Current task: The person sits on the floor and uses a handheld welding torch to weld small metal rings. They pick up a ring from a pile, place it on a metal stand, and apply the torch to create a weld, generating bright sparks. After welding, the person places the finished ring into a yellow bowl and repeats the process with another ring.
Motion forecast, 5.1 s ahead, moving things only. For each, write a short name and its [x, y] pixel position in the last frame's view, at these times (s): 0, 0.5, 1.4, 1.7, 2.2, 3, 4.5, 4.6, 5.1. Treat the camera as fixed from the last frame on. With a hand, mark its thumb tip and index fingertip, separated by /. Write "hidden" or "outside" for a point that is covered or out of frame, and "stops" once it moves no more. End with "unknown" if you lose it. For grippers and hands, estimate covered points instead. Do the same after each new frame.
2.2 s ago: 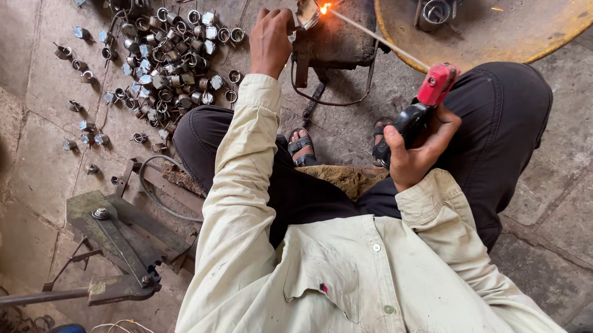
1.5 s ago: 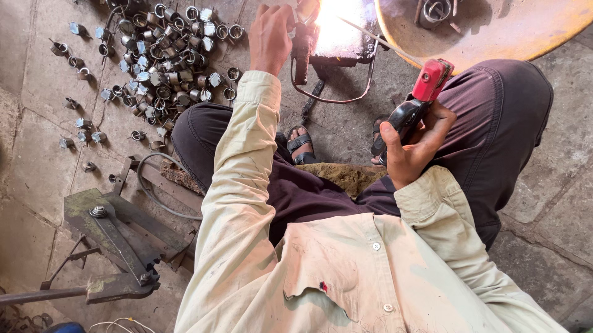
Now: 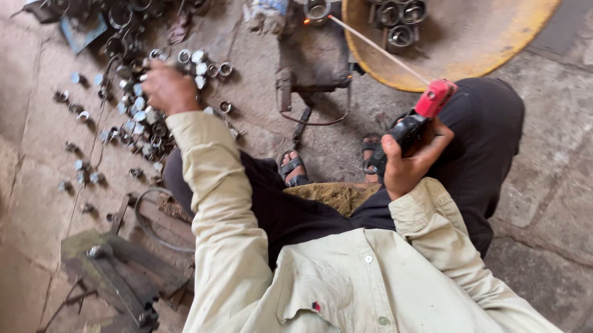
red and black welding electrode holder with rod: [420, 117] [465, 126] [461, 123] [458, 131] [399, 143] [401, 126] [389, 127] [394, 130] [389, 126]
capped metal ring with pin: hidden outside outside [365, 27] [307, 56] [302, 49] hidden [304, 45] [305, 44]
left hand: [186, 78]/[164, 64] [363, 57]/[380, 42] [379, 8]/outside [347, 36]/[361, 22] [292, 57]/[285, 55] [290, 59]/[289, 50] [280, 58]/[283, 51] [278, 58]/[285, 52] [275, 63]/[284, 54]
right hand: [388, 138]/[427, 119] [415, 136]/[480, 128] [417, 137]/[473, 124] [410, 146]/[467, 131] [366, 161]/[412, 137] [368, 147]/[411, 122] [361, 149]/[399, 120] stops

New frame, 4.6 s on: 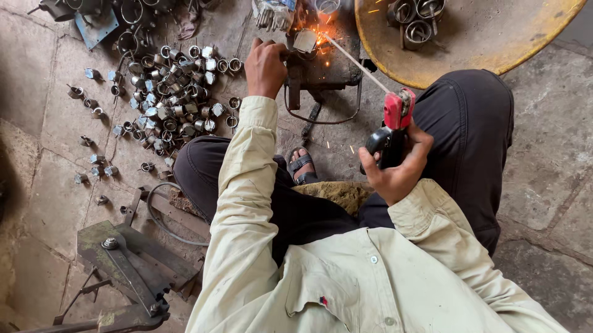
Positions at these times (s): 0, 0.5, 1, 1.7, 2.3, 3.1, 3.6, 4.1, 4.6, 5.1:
red and black welding electrode holder with rod: [394, 130] [389, 126] [396, 121] [405, 115] [409, 116] [404, 116] [404, 115] [405, 117] stops
left hand: [279, 56]/[285, 50] [276, 61]/[284, 51] [278, 56]/[282, 57] [280, 55]/[284, 55] [279, 53]/[285, 50] [281, 54]/[286, 49] [280, 53]/[287, 53] [281, 53]/[286, 51] [283, 52]/[287, 48] [285, 43]/[287, 43]
right hand: [362, 149]/[403, 122] [359, 148]/[401, 118] [364, 145]/[403, 117] [374, 137]/[411, 112] [375, 139]/[414, 119] [371, 139]/[409, 117] [371, 138]/[410, 115] [374, 139]/[411, 119] stops

